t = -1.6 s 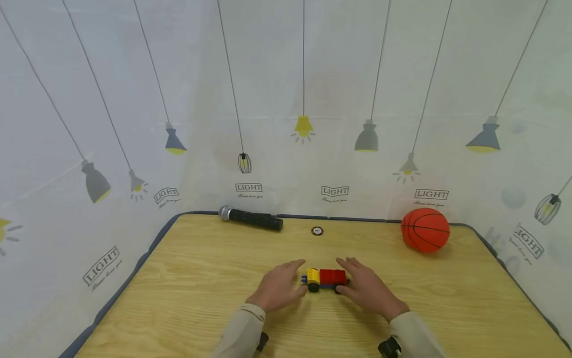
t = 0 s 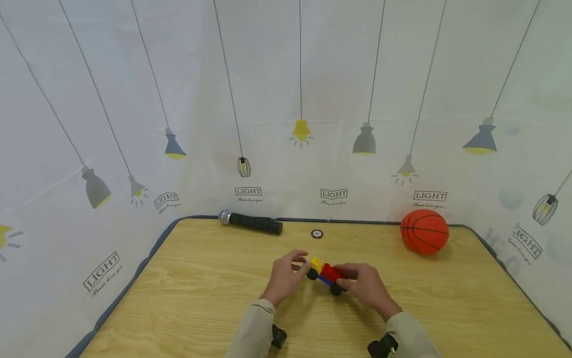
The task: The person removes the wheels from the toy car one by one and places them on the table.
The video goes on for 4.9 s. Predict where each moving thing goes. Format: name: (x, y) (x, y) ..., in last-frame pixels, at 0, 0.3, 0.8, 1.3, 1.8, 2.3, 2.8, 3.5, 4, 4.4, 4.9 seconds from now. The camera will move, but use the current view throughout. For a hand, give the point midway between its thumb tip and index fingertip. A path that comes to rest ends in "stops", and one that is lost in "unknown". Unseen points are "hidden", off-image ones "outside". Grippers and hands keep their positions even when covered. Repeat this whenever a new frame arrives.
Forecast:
red, yellow and blue toy car: (325, 274) (327, 268) (326, 266) (326, 272) (330, 282) (334, 285) (335, 287) (339, 287) (347, 269) (349, 270) (354, 270)
small black toy wheel: (312, 274) (316, 260) (314, 254) (312, 257) (320, 261) (323, 263) (324, 266) (327, 269) (319, 259) (315, 259) (295, 267)
small black toy wheel: (335, 289) (334, 283) (328, 281) (326, 286) (328, 294) (331, 297) (331, 300) (333, 302) (344, 286) (346, 286) (351, 285)
left hand: (310, 255) (311, 247) (320, 245) (322, 250) (329, 257) (334, 259) (335, 262) (337, 264) (332, 254) (325, 253) (305, 264)
right hand: (334, 269) (335, 264) (333, 263) (332, 265) (329, 258) (330, 259) (329, 262) (331, 264) (344, 248) (345, 247) (352, 247)

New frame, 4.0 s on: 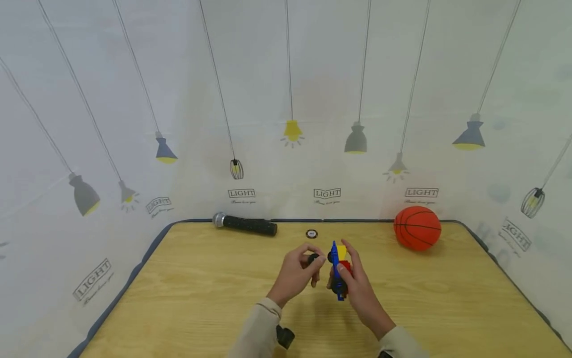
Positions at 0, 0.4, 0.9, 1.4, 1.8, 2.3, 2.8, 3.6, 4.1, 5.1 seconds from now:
red, yellow and blue toy car: (341, 268) (342, 269) (348, 268) (353, 272) (352, 274) (350, 275) (350, 277) (350, 275) (347, 275) (344, 278)
small black toy wheel: (313, 259) (308, 259) (289, 268) (283, 266) (278, 265) (282, 259) (274, 258) stops
small black toy wheel: (338, 285) (340, 285) (345, 284) (349, 286) (349, 288) (348, 289) (349, 290) (347, 287) (343, 286) (337, 288)
small black toy wheel: (331, 257) (334, 257) (341, 257) (343, 261) (344, 263) (342, 264) (342, 266) (340, 264) (338, 263) hidden
left hand: (325, 254) (319, 253) (300, 264) (291, 263) (285, 262) (282, 258) (275, 260) (294, 261) (331, 271) (344, 285)
right hand: (337, 247) (338, 247) (345, 246) (348, 250) (349, 251) (348, 253) (348, 254) (351, 248) (349, 248) (339, 248)

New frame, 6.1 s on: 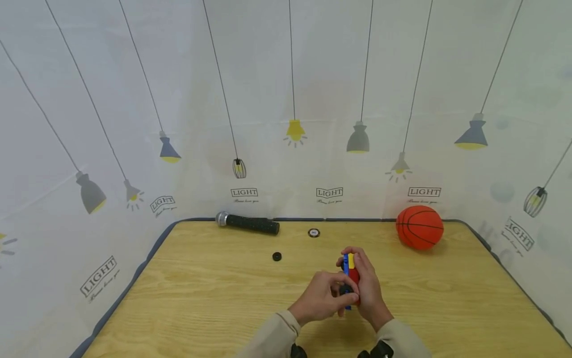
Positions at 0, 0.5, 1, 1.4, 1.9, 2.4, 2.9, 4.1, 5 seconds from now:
small black toy wheel: (345, 290) (336, 276) (305, 268) (294, 260) (287, 252) (288, 250) (289, 254) stops
left hand: (356, 290) (342, 272) (308, 259) (295, 252) (288, 246) (288, 244) (289, 245) (290, 243) (333, 254)

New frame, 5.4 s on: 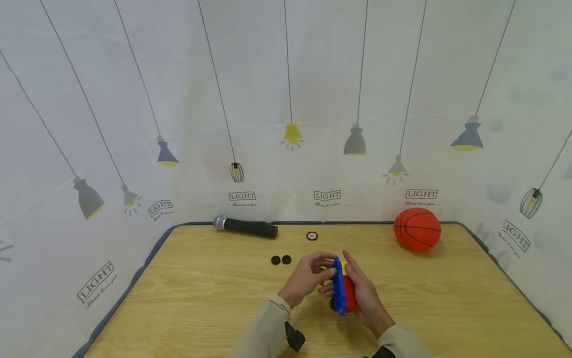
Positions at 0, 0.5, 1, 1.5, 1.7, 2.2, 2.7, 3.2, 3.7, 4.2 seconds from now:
red, yellow and blue toy car: (344, 285) (342, 287) (340, 283) (346, 285) (342, 282) (337, 270) (346, 277) (346, 280) stops
small black toy wheel: (333, 303) (331, 304) (333, 300) (349, 294) (344, 289) (335, 259) (336, 259) (335, 263) stops
small black toy wheel: hidden hidden hidden (329, 268) (323, 271) (319, 276) (339, 292) stops

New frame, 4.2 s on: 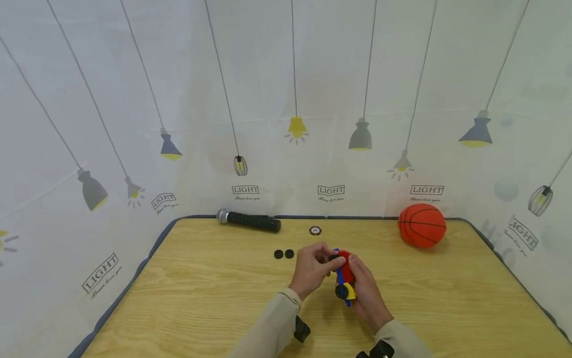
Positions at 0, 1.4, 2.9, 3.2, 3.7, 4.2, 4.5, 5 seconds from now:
red, yellow and blue toy car: (345, 276) (353, 271) (355, 274) (354, 273) (354, 274) (356, 273) (355, 268) (358, 263)
small black toy wheel: (334, 260) (315, 252) (300, 254) stops
small black toy wheel: (341, 291) (348, 284) (350, 289) (350, 287) (350, 288) (352, 286) (350, 279) (354, 273)
left hand: (339, 254) (315, 245) (301, 246) (302, 245) (301, 243) (312, 231) (331, 245) (343, 266)
right hand: (343, 250) (357, 243) (355, 248) (356, 247) (356, 249) (359, 247) (357, 243) (363, 241)

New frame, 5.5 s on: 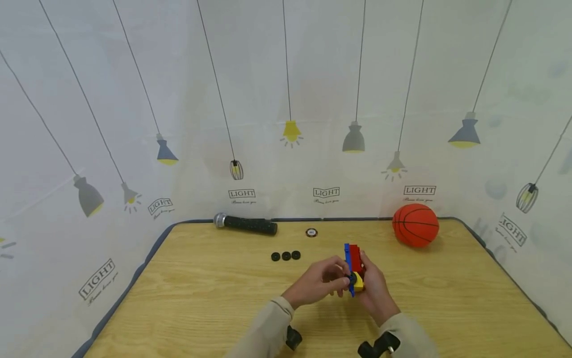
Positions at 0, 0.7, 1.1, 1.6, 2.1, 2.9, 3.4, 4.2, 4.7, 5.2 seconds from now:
red, yellow and blue toy car: (354, 268) (351, 271) (352, 271) (352, 273) (357, 272) (358, 273) (347, 276) (339, 278) stops
small black toy wheel: (351, 278) (347, 282) (346, 283) (345, 285) (329, 265) (296, 255) (296, 254) (307, 256) stops
left hand: (347, 272) (354, 280) (354, 279) (354, 282) (337, 263) (297, 249) (297, 248) (307, 248) (306, 246) (311, 242)
right hand: (356, 247) (351, 249) (353, 248) (355, 244) (361, 245) (352, 261) (341, 270) (333, 272) stops

